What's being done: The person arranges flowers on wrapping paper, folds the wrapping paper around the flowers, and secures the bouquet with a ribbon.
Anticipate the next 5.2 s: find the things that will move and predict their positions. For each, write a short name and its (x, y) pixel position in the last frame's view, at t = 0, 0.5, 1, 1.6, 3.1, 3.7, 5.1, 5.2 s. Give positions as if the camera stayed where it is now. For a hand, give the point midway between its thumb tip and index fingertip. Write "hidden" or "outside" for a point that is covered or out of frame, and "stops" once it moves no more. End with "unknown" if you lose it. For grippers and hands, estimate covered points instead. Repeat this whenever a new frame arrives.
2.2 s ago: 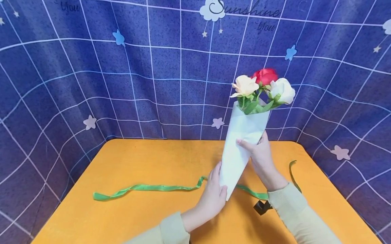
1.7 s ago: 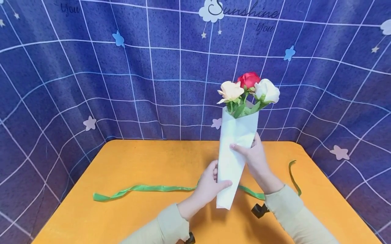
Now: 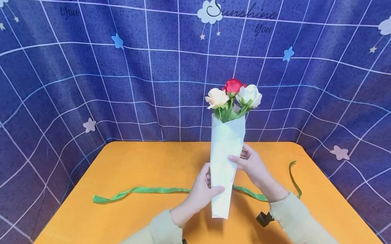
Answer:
rose bouquet wrapped in white paper: (227, 147) (225, 152) (219, 160) (211, 170) (206, 180) stops
left hand: (217, 176) (215, 171) (206, 156) (200, 164) (194, 181) (192, 177) (167, 191) (166, 190)
right hand: (226, 151) (224, 151) (219, 158) (210, 166) (209, 180) (211, 177) (241, 189) (242, 188)

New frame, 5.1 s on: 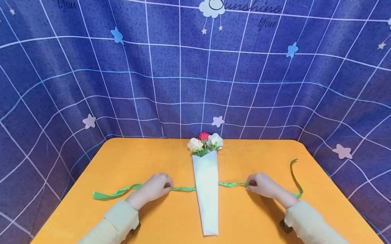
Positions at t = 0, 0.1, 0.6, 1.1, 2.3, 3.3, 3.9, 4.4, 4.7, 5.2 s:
green satin ribbon: (194, 189) (194, 188) (193, 183) (193, 182) (194, 182) (193, 180) (194, 182) stops
left hand: (168, 189) (166, 188) (160, 181) (154, 178) (152, 177) (159, 175) (155, 169) (149, 165) (157, 159) (166, 163)
right hand: (242, 187) (243, 186) (247, 183) (245, 186) (249, 190) (249, 190) (243, 176) (241, 174) (239, 173) (233, 167)

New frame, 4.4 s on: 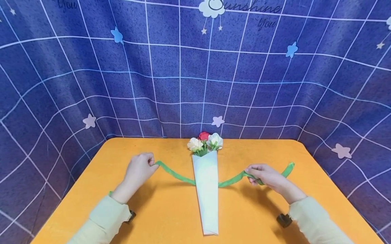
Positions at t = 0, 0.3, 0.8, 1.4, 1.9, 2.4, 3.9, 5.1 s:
green satin ribbon: (194, 183) (195, 183) (195, 183) (193, 180) (196, 173) (198, 171) (210, 158) (210, 161)
left hand: (149, 165) (157, 158) (166, 163) (180, 153) (191, 152) (197, 152) (203, 153) (205, 162)
right hand: (241, 174) (239, 173) (233, 167) (225, 159) (221, 155) (219, 150) (210, 152) (208, 157)

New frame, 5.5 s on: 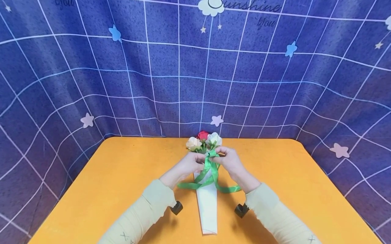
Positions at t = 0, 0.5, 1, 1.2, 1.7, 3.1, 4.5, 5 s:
green satin ribbon: (210, 162) (208, 166) (205, 161) (207, 163) (208, 170) (206, 178) stops
left hand: (205, 164) (202, 164) (188, 160) (182, 160) (170, 162) (141, 176) (122, 177) (133, 172)
right hand: (206, 157) (207, 157) (218, 155) (222, 158) (230, 167) (257, 175) (273, 177) (263, 172)

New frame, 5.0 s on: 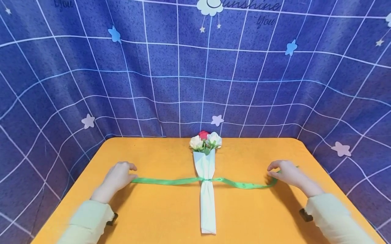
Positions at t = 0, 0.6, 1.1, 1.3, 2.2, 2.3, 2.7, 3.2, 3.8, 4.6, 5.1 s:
left hand: (134, 172) (178, 171) (187, 182) (187, 183) (194, 172) (195, 171) (198, 166) (197, 167) (198, 166) stops
right hand: (264, 172) (226, 176) (219, 182) (221, 184) (216, 168) (216, 164) (215, 151) (210, 135) (196, 122) (192, 144) (203, 145)

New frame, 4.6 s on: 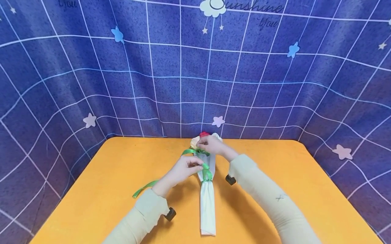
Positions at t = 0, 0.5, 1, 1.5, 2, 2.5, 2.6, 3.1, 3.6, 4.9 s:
green satin ribbon: (207, 178) (207, 178) (206, 178) (207, 177) (207, 177) (207, 177) (207, 177) (207, 177) (206, 176) (200, 167)
left hand: (200, 167) (202, 166) (202, 165) (199, 163) (186, 152) (186, 153) (186, 155) (182, 155) (175, 142) (215, 180)
right hand: (193, 145) (204, 145) (205, 164) (206, 164) (206, 162) (205, 163) (205, 163) (204, 163) (206, 162) (205, 158)

